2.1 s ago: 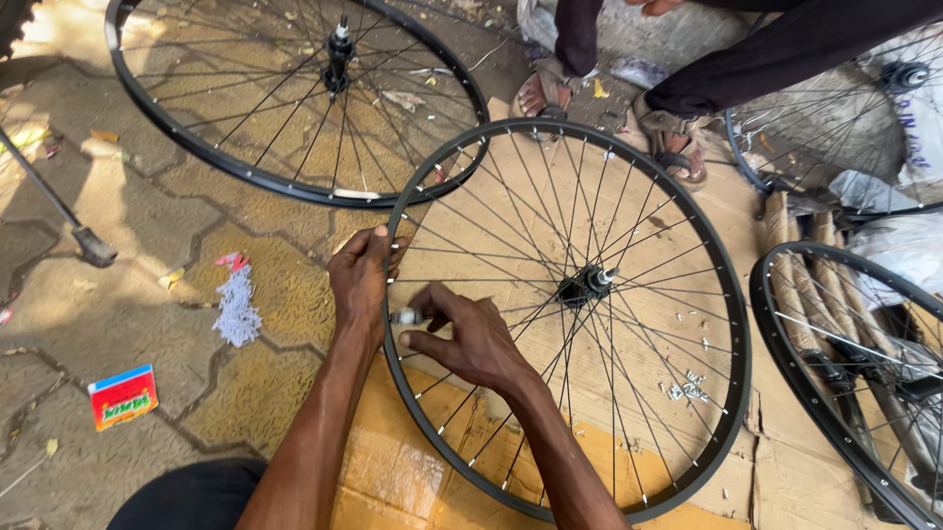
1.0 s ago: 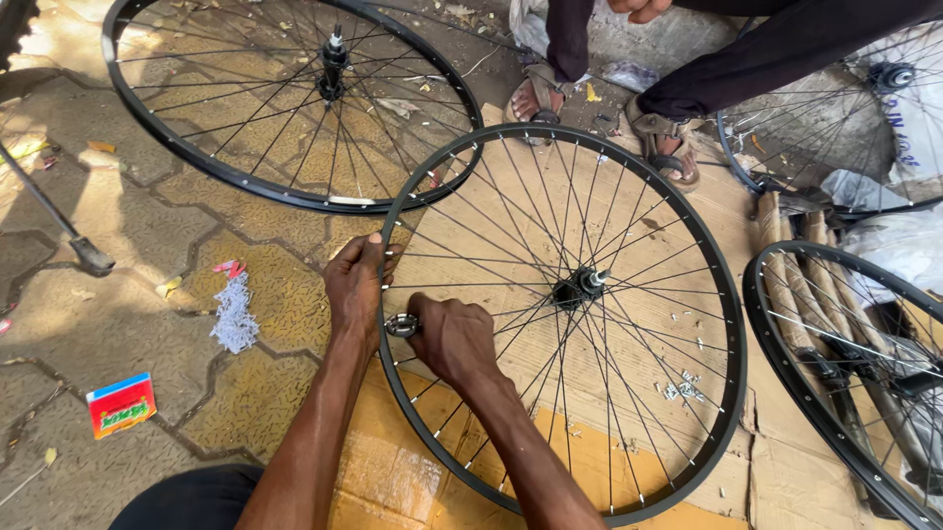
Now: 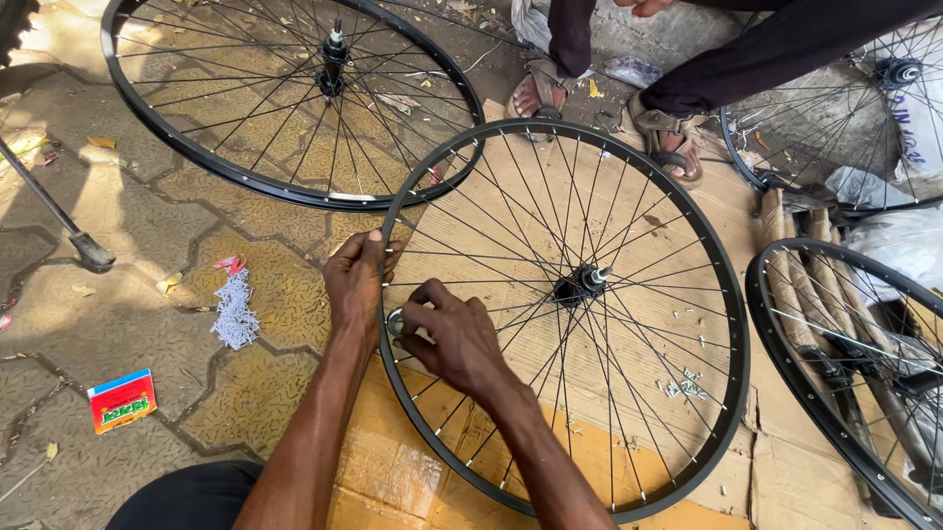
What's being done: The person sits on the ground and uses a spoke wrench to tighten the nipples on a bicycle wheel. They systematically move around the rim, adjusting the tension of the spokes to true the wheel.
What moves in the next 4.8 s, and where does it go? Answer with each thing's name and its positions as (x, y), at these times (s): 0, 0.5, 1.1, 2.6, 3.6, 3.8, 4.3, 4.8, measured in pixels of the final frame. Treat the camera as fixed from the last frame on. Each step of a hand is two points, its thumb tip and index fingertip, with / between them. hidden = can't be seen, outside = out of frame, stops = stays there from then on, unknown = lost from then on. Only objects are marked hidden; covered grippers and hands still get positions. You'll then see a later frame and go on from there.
round silver spoke wrench: (396, 318) (401, 324) (420, 334) (402, 281) (397, 278) (397, 281) (399, 286) (401, 287)
right hand: (402, 343)/(409, 333) (408, 307)/(417, 316) (422, 355)/(414, 321) (401, 309)/(408, 283) (398, 294)/(412, 295) (393, 297)/(407, 279) (398, 306)/(404, 285) (401, 311)/(413, 300)

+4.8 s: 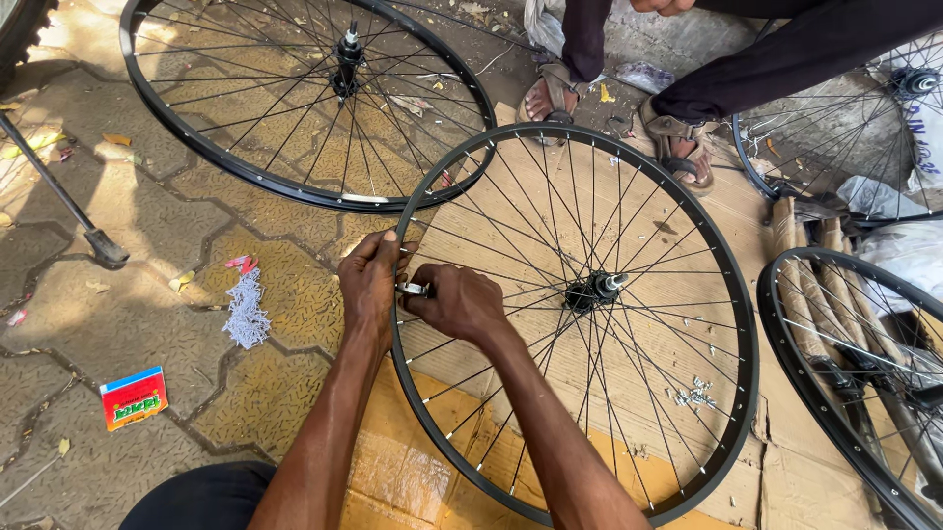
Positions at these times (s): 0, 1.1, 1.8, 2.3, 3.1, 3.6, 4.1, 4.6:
round silver spoke wrench: (413, 289) (413, 285) (413, 289) (413, 290) (419, 319) stops
right hand: (413, 312)/(424, 302) (407, 306)/(423, 280) (405, 314)/(414, 296) (407, 310)/(415, 295) (412, 328)/(418, 309) (428, 329)/(436, 316) (421, 346)/(426, 319) (419, 350)/(426, 316)

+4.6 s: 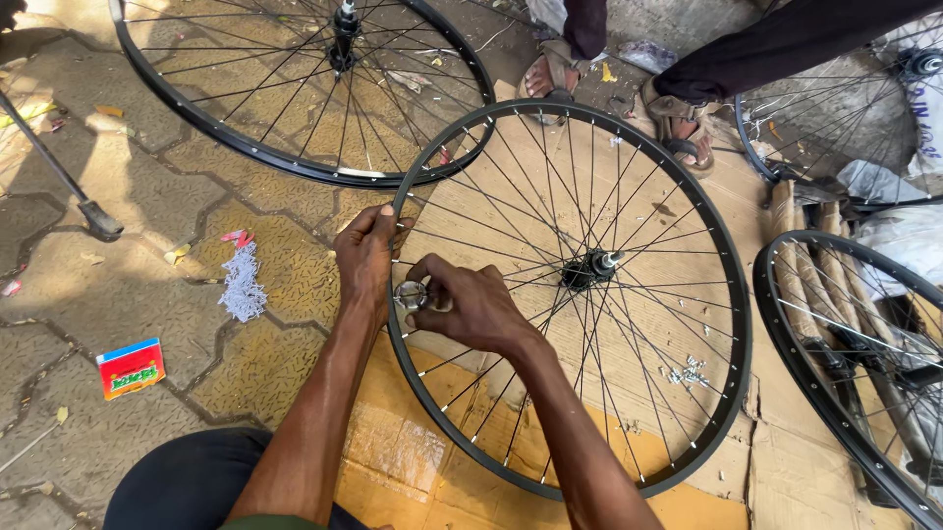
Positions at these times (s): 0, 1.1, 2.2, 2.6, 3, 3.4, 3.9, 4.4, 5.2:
round silver spoke wrench: (411, 294) (404, 291) (420, 251) (406, 252) (407, 255) (409, 251) (407, 282) stops
right hand: (414, 325)/(421, 292) (401, 303)/(416, 290) (416, 275)/(428, 257) (395, 257)/(409, 258) (396, 271)/(416, 256) (406, 273)/(415, 255) (409, 301)/(402, 258) (416, 304)/(426, 283) (403, 299)/(418, 293)

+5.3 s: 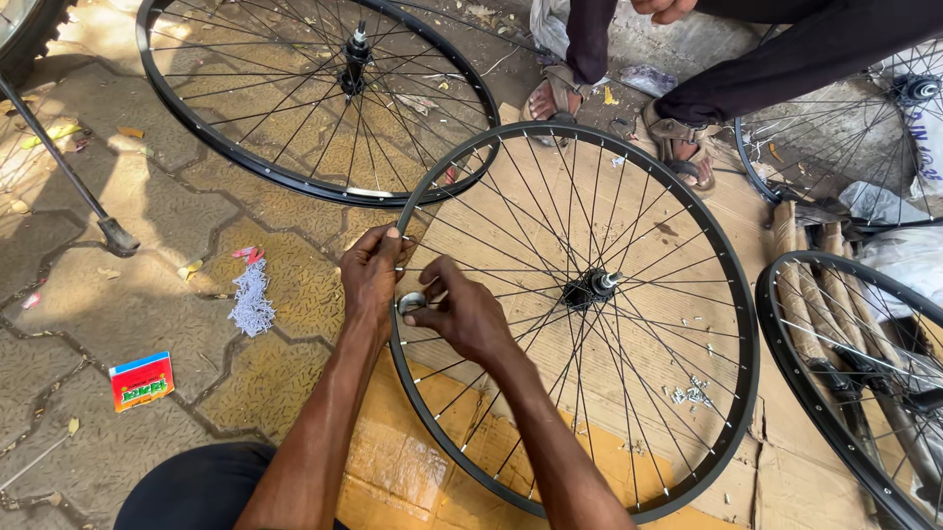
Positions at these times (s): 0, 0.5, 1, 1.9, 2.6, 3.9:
round silver spoke wrench: (411, 303) (414, 302) (408, 300) (407, 305) (424, 335) (410, 291)
right hand: (407, 322)/(428, 294) (407, 322)/(430, 296) (405, 310)/(415, 307) (411, 324)/(425, 313) (426, 340)/(430, 328) (409, 318)/(417, 289)

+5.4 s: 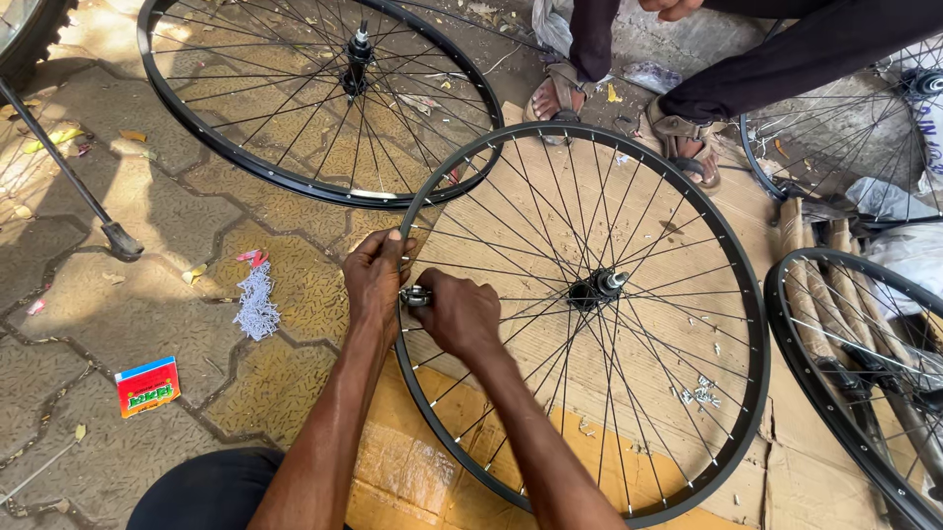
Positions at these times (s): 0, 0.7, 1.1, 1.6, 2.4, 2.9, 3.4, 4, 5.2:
round silver spoke wrench: (415, 296) (419, 291) (410, 296) (409, 285) (412, 290) (437, 310) (424, 314) (421, 276) (415, 275)
right hand: (411, 310)/(424, 301) (414, 321)/(424, 292) (418, 314)/(421, 300) (405, 294)/(420, 298) (404, 307)/(417, 307) (435, 331)/(433, 299) (425, 326)/(425, 311) (423, 292)/(430, 280) (413, 293)/(422, 265)

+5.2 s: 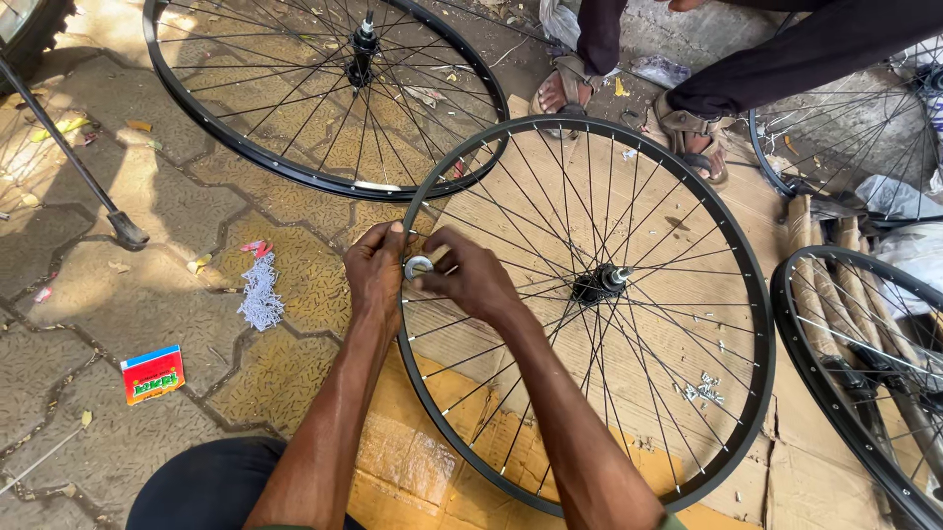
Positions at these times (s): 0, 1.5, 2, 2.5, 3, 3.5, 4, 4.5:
round silver spoke wrench: (418, 268) (415, 266) (420, 268) (418, 269) (423, 300) stops
right hand: (416, 285)/(426, 258) (412, 279)/(429, 278) (421, 262)/(428, 281) (418, 290)/(435, 280) (422, 318)/(422, 278) (419, 310)/(439, 284) (427, 310)/(436, 298) (418, 329)/(423, 290)

